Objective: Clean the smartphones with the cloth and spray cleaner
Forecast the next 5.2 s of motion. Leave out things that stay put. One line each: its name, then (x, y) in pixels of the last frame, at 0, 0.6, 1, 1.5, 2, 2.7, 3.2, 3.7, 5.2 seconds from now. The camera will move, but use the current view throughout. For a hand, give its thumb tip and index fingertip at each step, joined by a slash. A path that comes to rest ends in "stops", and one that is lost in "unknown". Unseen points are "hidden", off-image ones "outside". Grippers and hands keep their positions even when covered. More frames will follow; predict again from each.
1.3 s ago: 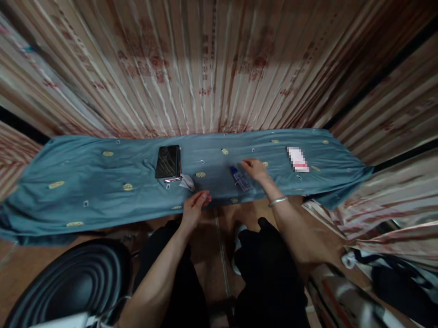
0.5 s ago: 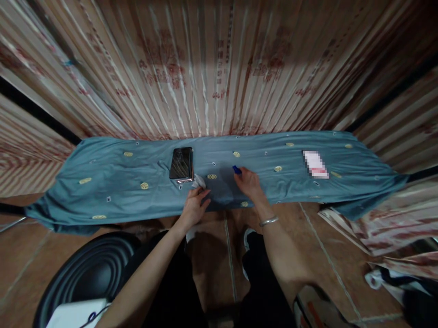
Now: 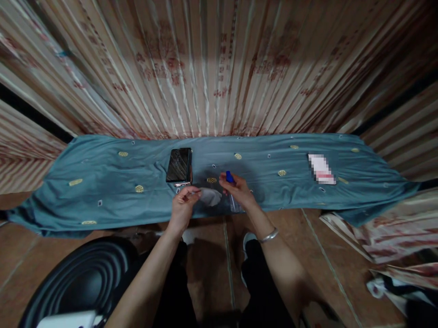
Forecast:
clear spray bottle with blue cap: (233, 192) (226, 194) (226, 192) (221, 196) (212, 194) (212, 192) (241, 185) (249, 187) (249, 187)
small grey cleaning cloth: (209, 196) (208, 193) (205, 192) (202, 190) (201, 191) (201, 191) (205, 192) (206, 191) (211, 180)
left hand: (203, 192)/(199, 192) (207, 189)/(207, 186) (209, 192)/(204, 186) (202, 185)/(205, 186) (201, 187)/(203, 187) (197, 188)/(201, 186) (199, 186)/(201, 185) (202, 187)/(203, 186) (188, 177)/(168, 161)
right hand: (217, 180)/(219, 177) (211, 185)/(213, 183) (223, 177)/(218, 175) (213, 182)/(211, 175) (208, 193)/(201, 185) (210, 191)/(204, 182) (238, 185)/(236, 180) (213, 185)/(212, 181) (213, 178)/(215, 179)

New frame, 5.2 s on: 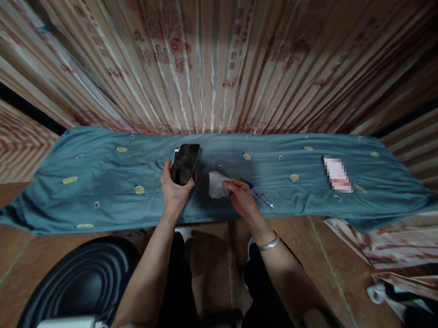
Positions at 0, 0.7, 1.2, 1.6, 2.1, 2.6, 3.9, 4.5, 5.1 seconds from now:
small grey cleaning cloth: (218, 185) (231, 181) (231, 182) (231, 181) (227, 169) (215, 168) (219, 167) stops
black smartphone: (185, 164) (218, 178) (214, 185) (213, 184) (217, 188) (212, 189) (216, 190) (215, 188) (213, 186)
left hand: (192, 179)/(170, 160) (219, 198)/(205, 174) (196, 179)/(214, 184) (198, 179)/(213, 178) (207, 183)/(217, 179) (205, 186)/(213, 178) (210, 189)/(215, 179) (209, 188)/(214, 179) (206, 187)/(213, 177)
right hand: (221, 183)/(223, 183) (228, 174)/(233, 179) (223, 177)/(227, 180) (224, 176)/(226, 178) (227, 176)/(222, 165) (216, 183)/(210, 168) (222, 180)/(217, 164) stops

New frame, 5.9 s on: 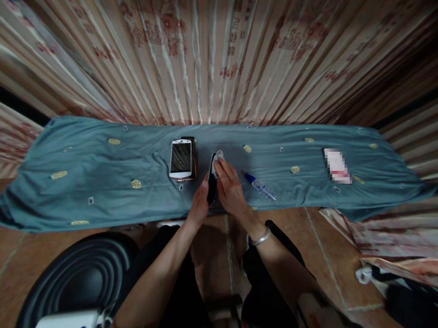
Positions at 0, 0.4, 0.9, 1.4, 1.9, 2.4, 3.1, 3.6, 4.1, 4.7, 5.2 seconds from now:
left hand: (206, 180)/(213, 170) (210, 181)/(217, 172) (207, 181)/(214, 172) (202, 179)/(210, 169) (202, 179)/(212, 170) (206, 178)/(214, 169) (210, 177)/(218, 168) (211, 175)/(218, 166) (206, 174)/(216, 165) (207, 175)/(216, 166) (212, 173)/(219, 166)
right hand: (220, 179)/(212, 160) (223, 176)/(217, 157) (220, 179)/(212, 161) (217, 183)/(208, 164) (216, 185)/(206, 166) (219, 183)/(209, 165) (223, 180)/(215, 161) (223, 178)/(215, 160) (221, 182)/(212, 164) (220, 181)/(211, 163) (224, 173)/(218, 154)

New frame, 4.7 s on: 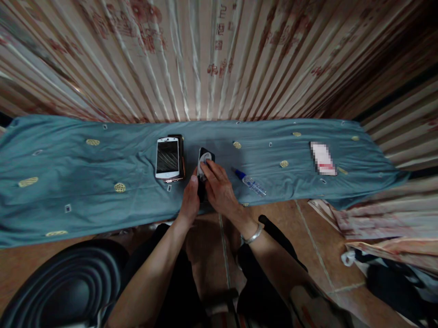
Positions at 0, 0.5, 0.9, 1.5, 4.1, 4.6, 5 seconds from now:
small grey cleaning cloth: (205, 161) (209, 155) (212, 152) (215, 156) (215, 164) (214, 164) (209, 165)
right hand: (209, 180)/(199, 162) (213, 171)/(205, 153) (215, 166)/(208, 149) (218, 168)/(213, 151) (217, 178)/(210, 164) (217, 178)/(209, 163) (212, 181)/(203, 166)

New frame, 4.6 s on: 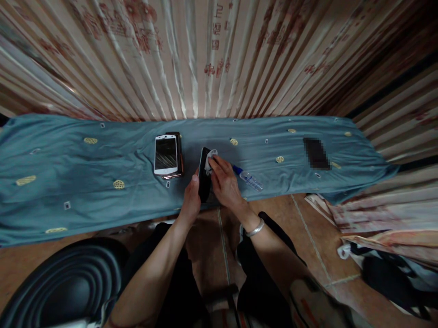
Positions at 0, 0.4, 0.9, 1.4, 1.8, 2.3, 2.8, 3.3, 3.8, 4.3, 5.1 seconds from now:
small grey cleaning cloth: (211, 159) (206, 160) (205, 162) (211, 156) (212, 156) (212, 154) (211, 155) (202, 161) (197, 165) (193, 167) (189, 173)
black smartphone: (205, 175) (203, 174) (204, 176) (209, 180) (210, 178) (209, 177) (205, 178) (201, 179) (200, 175) (199, 167) (195, 167)
left hand: (195, 173)/(205, 164) (192, 173)/(203, 163) (197, 173)/(206, 168) (204, 177)/(209, 166) stops
right hand: (214, 173)/(206, 159) (209, 176)/(200, 162) (211, 176)/(200, 161) (217, 171)/(208, 152) (217, 167)/(210, 150) (217, 167)/(210, 149) (216, 169)/(209, 151) (208, 178)/(195, 161) (204, 183)/(191, 168) (201, 188)/(186, 172) (198, 194)/(181, 179)

